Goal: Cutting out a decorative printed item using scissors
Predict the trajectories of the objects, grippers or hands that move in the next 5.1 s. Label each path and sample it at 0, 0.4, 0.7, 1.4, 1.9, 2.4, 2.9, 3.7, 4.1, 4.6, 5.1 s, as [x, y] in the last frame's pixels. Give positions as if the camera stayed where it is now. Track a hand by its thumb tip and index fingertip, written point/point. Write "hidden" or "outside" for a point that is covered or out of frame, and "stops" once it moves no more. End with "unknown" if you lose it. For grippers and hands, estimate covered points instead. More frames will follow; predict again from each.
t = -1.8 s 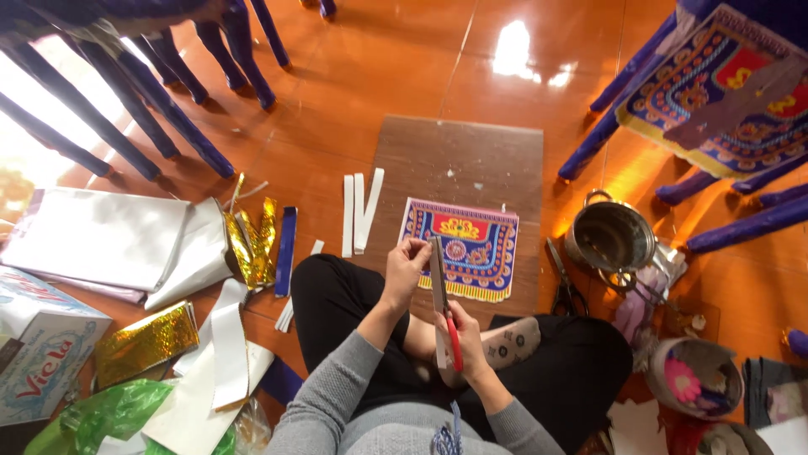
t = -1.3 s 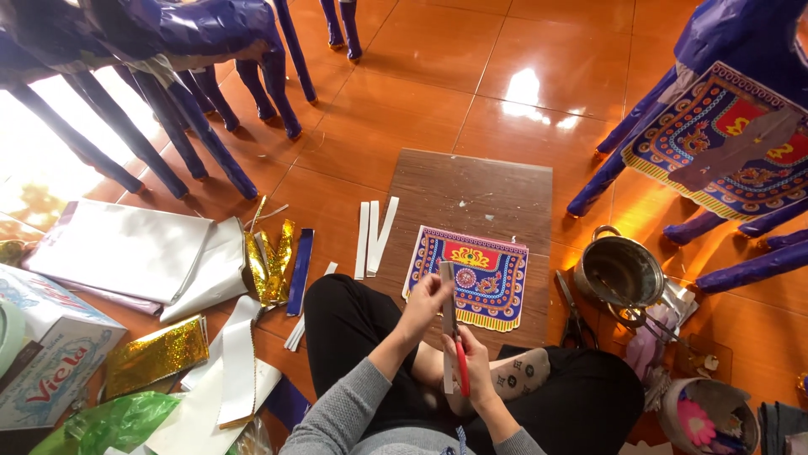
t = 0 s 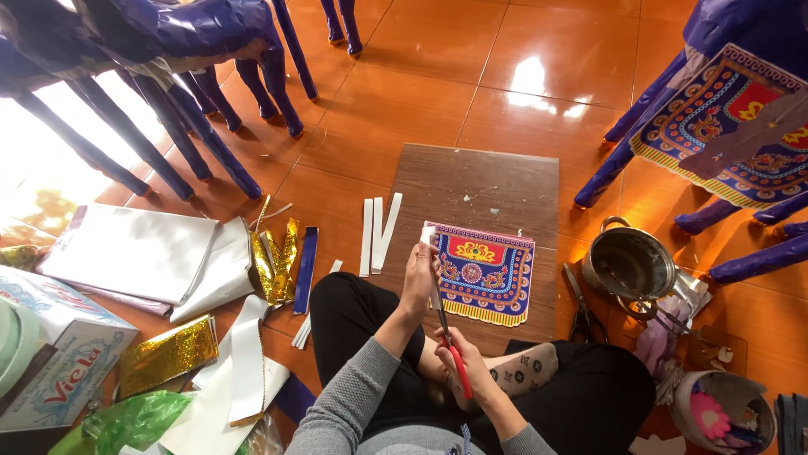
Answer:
white paper strip: [431, 268] [430, 267] [427, 262] [430, 262] [427, 262] [434, 268] [432, 267] [435, 296] [434, 298] [445, 307] [442, 310]
left hand: [423, 243]/[437, 255] [424, 247]/[440, 257] [416, 239]/[433, 248] [419, 243]/[437, 253] [419, 243]/[435, 255] [423, 250]/[441, 265] [420, 249]/[435, 263] [428, 250]/[439, 258] [422, 254]/[421, 258] [433, 267]/[431, 268] [428, 262]/[427, 262]

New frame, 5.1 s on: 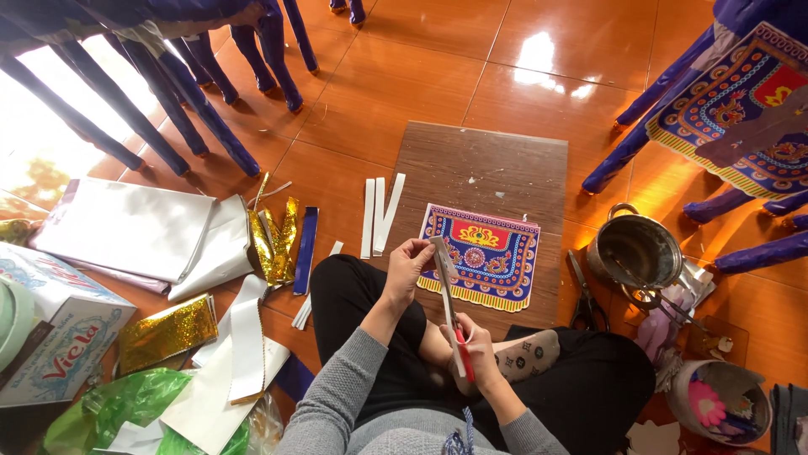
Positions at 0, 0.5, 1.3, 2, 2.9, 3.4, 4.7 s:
red-handled scissors: [456, 325] [454, 327] [458, 326] [457, 325] [493, 300] [509, 307] [478, 293]
white paper strip: [447, 296] [445, 300] [451, 301] [447, 304] [476, 311] [450, 301] hidden
white paper strip: [391, 210] [391, 210] [391, 210] [391, 210] [391, 210] [391, 210] [400, 188]
left hand: [435, 247]/[433, 247] [436, 246]/[434, 246] [439, 253]/[439, 255] [434, 254]/[435, 255] [477, 313]/[468, 315] [421, 311]/[429, 306] [409, 192]/[393, 185]
right hand: [441, 328]/[446, 332] [438, 327]/[444, 319] [453, 330]/[447, 323] [450, 329]/[446, 321] [472, 314]/[472, 299] [500, 297]/[501, 304] [467, 293]/[464, 289]

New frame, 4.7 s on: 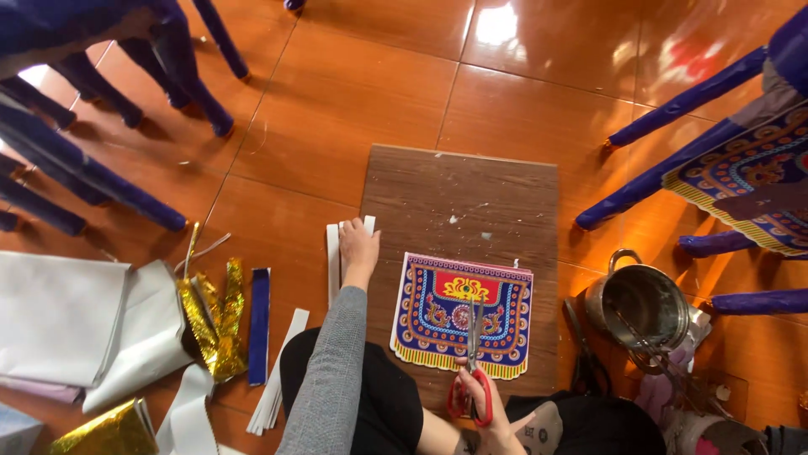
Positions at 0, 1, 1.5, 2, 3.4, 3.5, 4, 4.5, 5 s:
red-handled scissors: [472, 367] [452, 416] [462, 430] [476, 438] [534, 371] [542, 372] [544, 369] [513, 369] [492, 373]
white paper strip: [369, 227] [416, 317] [445, 364] [449, 384] [475, 383] [477, 383] [477, 377] [429, 342] [423, 339]
left hand: [379, 231]/[360, 223] [412, 334]/[411, 319] [451, 383]/[457, 344] [462, 381]/[458, 397] [441, 403]/[437, 412] [440, 404]/[436, 415] [448, 405]/[447, 414] [432, 355]/[435, 361] [427, 349]/[430, 355]
right hand: [461, 369]/[455, 360] [450, 435]/[432, 413] [474, 451]/[437, 424] [502, 453]/[453, 434] [509, 383]/[512, 355] [518, 377]/[523, 355] [524, 365]/[531, 353] [493, 370]/[494, 356] [472, 382]/[473, 362]

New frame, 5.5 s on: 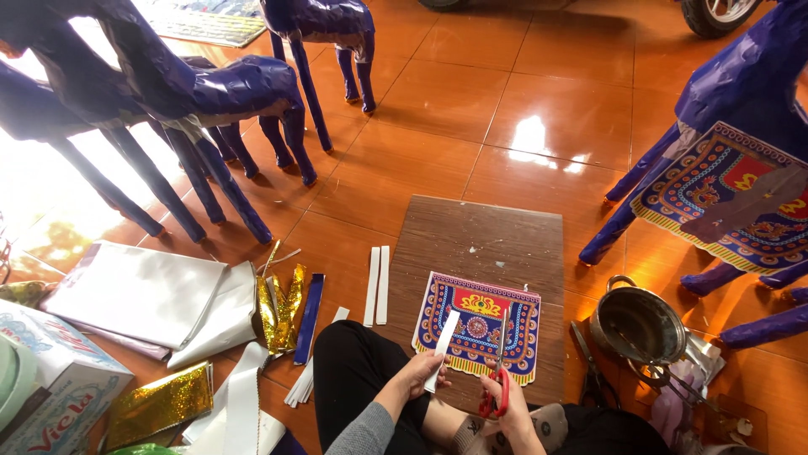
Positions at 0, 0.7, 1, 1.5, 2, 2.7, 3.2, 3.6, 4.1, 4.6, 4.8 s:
red-handled scissors: [499, 369] [497, 370] [497, 370] [493, 371] [490, 367] [454, 378] [452, 374] [452, 380] [453, 379] [450, 376] [453, 384]
white paper strip: [443, 344] [444, 345] [444, 344] [441, 345] [431, 333] [420, 288] [436, 313] [433, 310] [434, 310] [419, 276] [430, 314]
left hand: [445, 353]/[448, 359] [447, 354]/[449, 358] [446, 353]/[450, 357] [444, 353]/[448, 358] [438, 320]/[443, 326] [421, 276]/[430, 278] [429, 294]/[445, 302] [429, 298]/[443, 305] [427, 296]/[444, 304] [421, 282]/[432, 293] [423, 293]/[437, 302]
right hand: [481, 374]/[484, 362] [480, 374]/[485, 364] [479, 373]/[483, 363] [476, 376]/[480, 364] [473, 375]/[475, 362] [445, 389]/[442, 383] [440, 380]/[439, 381] [441, 384]/[439, 381] [441, 382]/[442, 384] [438, 383]/[437, 383] [437, 392]/[439, 380]

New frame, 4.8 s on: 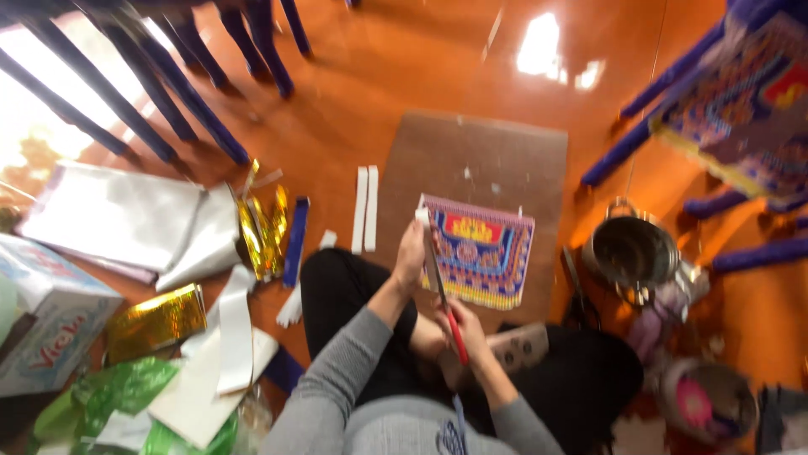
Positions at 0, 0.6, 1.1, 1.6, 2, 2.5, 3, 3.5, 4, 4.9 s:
white paper strip: [425, 240] [432, 247] [429, 247] [424, 262] [422, 270] stops
left hand: [418, 219]/[433, 228] [420, 215]/[438, 224] [420, 220]/[436, 229] [413, 219]/[425, 225] [403, 208]/[417, 215] [413, 219]/[426, 227] [406, 221]/[420, 229] stops

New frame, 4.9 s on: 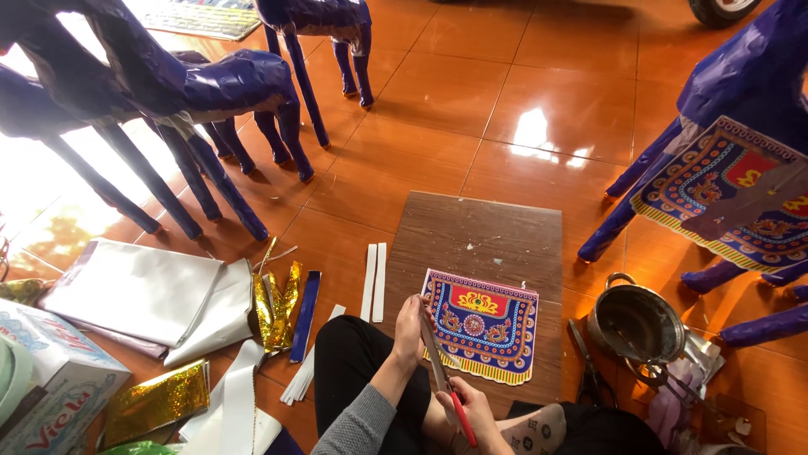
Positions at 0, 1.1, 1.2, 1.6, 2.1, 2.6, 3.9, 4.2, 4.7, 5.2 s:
red-handled scissors: [451, 391] [452, 391] [452, 390] [451, 393] [450, 390] [460, 385] [529, 378] [527, 379] [525, 377] [521, 374]
white paper strip: [432, 349] [432, 352] [432, 352] [430, 352] [431, 352] [444, 343] [542, 340] [540, 339] [537, 339] [532, 335]
left hand: [414, 296]/[427, 302] [414, 298]/[426, 305] [414, 297]/[427, 304] [411, 298]/[424, 304] [414, 297]/[425, 303] [410, 294]/[433, 296] [455, 348]/[450, 335] [456, 345]/[449, 327] stops
right hand: [435, 392]/[440, 393] [435, 393]/[445, 398] [435, 392]/[445, 398] [435, 395]/[441, 395] [435, 393]/[440, 394] [446, 387]/[447, 386] [518, 370]/[514, 378] [517, 372]/[513, 375] [514, 371]/[511, 371] [510, 367]/[506, 370]

